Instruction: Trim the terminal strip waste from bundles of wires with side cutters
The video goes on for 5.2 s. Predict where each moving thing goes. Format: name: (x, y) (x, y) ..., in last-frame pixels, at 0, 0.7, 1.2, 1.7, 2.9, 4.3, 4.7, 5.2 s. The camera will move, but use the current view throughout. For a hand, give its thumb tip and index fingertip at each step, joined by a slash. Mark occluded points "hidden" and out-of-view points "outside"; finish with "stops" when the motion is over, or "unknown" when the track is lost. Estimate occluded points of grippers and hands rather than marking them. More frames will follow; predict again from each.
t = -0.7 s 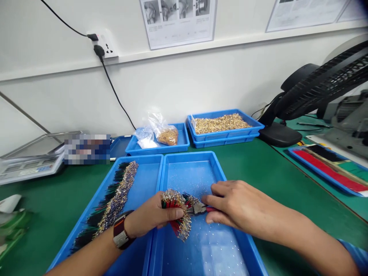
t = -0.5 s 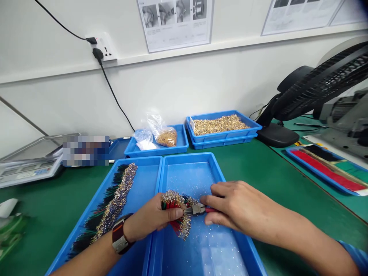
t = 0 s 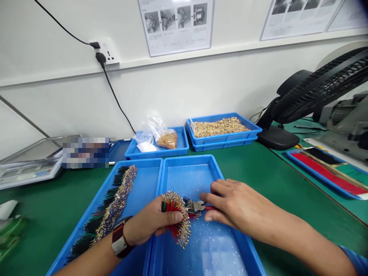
bundle of coloured wires with gold terminals: (176, 217) (178, 216) (178, 219) (178, 212) (177, 219) (177, 216) (177, 210) (178, 214)
left hand: (185, 215)/(182, 216) (187, 214)/(188, 217) (186, 218)/(183, 219) (186, 206)/(181, 211) (185, 216)/(181, 218) (187, 208)/(184, 217) (185, 198)/(182, 209) (186, 211)/(182, 220)
right hand: (203, 217)/(206, 205) (205, 213)/(208, 201) (204, 216)/(209, 205) (204, 221)/(213, 214) (206, 222)/(210, 210) (202, 212)/(205, 199) (203, 221)/(214, 215) (205, 212)/(209, 203)

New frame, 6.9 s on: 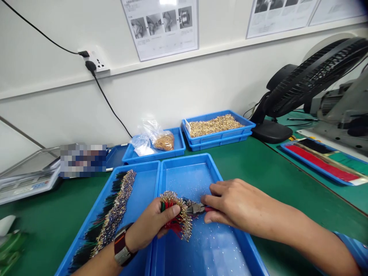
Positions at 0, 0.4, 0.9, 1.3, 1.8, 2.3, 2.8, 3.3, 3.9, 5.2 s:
left hand: (182, 205)/(180, 219) (181, 211)/(180, 220) (184, 206)/(179, 217) (181, 205)/(178, 213) (179, 215)/(179, 219) (182, 209)/(182, 217) (182, 208)/(180, 215) (183, 206)/(181, 215) (185, 211)/(178, 220) (184, 211)/(178, 220)
right hand: (204, 217)/(214, 212) (203, 213)/(208, 202) (203, 215)/(212, 206) (204, 216)/(214, 210) (203, 219)/(209, 209) (204, 218)/(213, 210) (200, 213)/(202, 199) (202, 220)/(211, 211) (201, 217)/(209, 208) (203, 222)/(211, 214)

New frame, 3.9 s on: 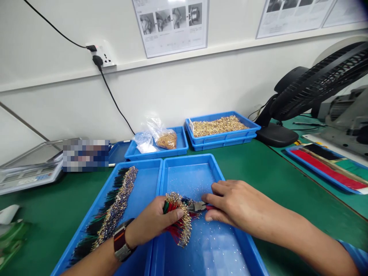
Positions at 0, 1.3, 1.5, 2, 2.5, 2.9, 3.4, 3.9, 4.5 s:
bundle of coloured wires with gold terminals: (178, 217) (178, 217) (176, 220) (176, 226) (176, 222) (177, 223) (179, 218) (178, 222) (177, 221)
left hand: (188, 210)/(180, 218) (187, 210)/(180, 218) (184, 214)/(182, 218) (184, 224)/(181, 224) (185, 217)/(182, 219) (186, 220)/(183, 221) (189, 213)/(185, 216) (186, 211)/(181, 215) (185, 214)/(183, 215)

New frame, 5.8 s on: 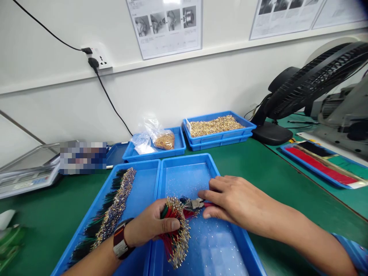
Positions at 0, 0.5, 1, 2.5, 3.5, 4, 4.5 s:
bundle of coloured wires with gold terminals: (175, 228) (178, 221) (177, 216) (176, 222) (177, 220) (178, 220) (175, 222)
left hand: (182, 225)/(182, 219) (185, 212)/(182, 220) (183, 201)/(179, 211) (184, 212)/(183, 213) (183, 210)/(183, 213) (184, 207)/(183, 215) (180, 211)/(182, 213)
right hand: (202, 215)/(206, 204) (204, 212)/(214, 206) (203, 218)/(212, 211) (201, 217)/(206, 206) (200, 214)/(205, 204) (203, 220)/(212, 213) (204, 219)/(212, 210)

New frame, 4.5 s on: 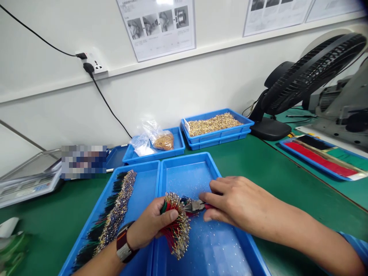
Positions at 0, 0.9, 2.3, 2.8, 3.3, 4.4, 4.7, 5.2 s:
bundle of coloured wires with gold terminals: (176, 222) (177, 220) (176, 214) (178, 219) (177, 223) (178, 222) (177, 224) (175, 227)
left hand: (179, 211)/(183, 213) (183, 210)/(185, 211) (179, 200)/(181, 203) (183, 208)/(184, 212) (182, 212)/(183, 213) (185, 212)/(189, 213) (183, 217)/(188, 212) (181, 217)/(187, 217)
right hand: (203, 218)/(211, 208) (203, 218)/(212, 210) (201, 210)/(211, 204) (199, 212)/(205, 201) (201, 214)/(204, 202) (203, 218)/(211, 210) (204, 208)/(212, 205) (201, 212)/(207, 206)

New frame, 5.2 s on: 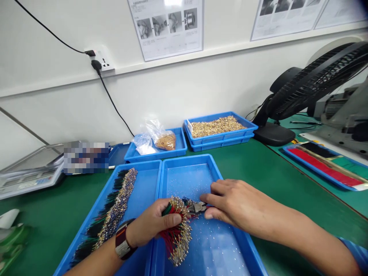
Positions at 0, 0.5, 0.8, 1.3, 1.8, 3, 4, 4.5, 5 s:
red-handled side cutters: (204, 207) (204, 206) (203, 208) (204, 204) (206, 193) (198, 202) (204, 213) (207, 207) (205, 209)
left hand: (183, 218)/(188, 218) (186, 215)/(185, 222) (184, 225)/(188, 220) (182, 208)/(184, 213) (180, 215)/(186, 217) (184, 212)/(189, 212) (186, 221)/(183, 226) (182, 217)/(187, 219) (180, 220)/(188, 222)
right hand: (203, 214)/(209, 209) (205, 214)/(212, 208) (204, 216)/(210, 209) (204, 212)/(212, 206) (195, 206)/(204, 204) (196, 208)/(189, 199) (203, 225)/(207, 209) (205, 220)/(210, 208) (203, 220)/(205, 204)

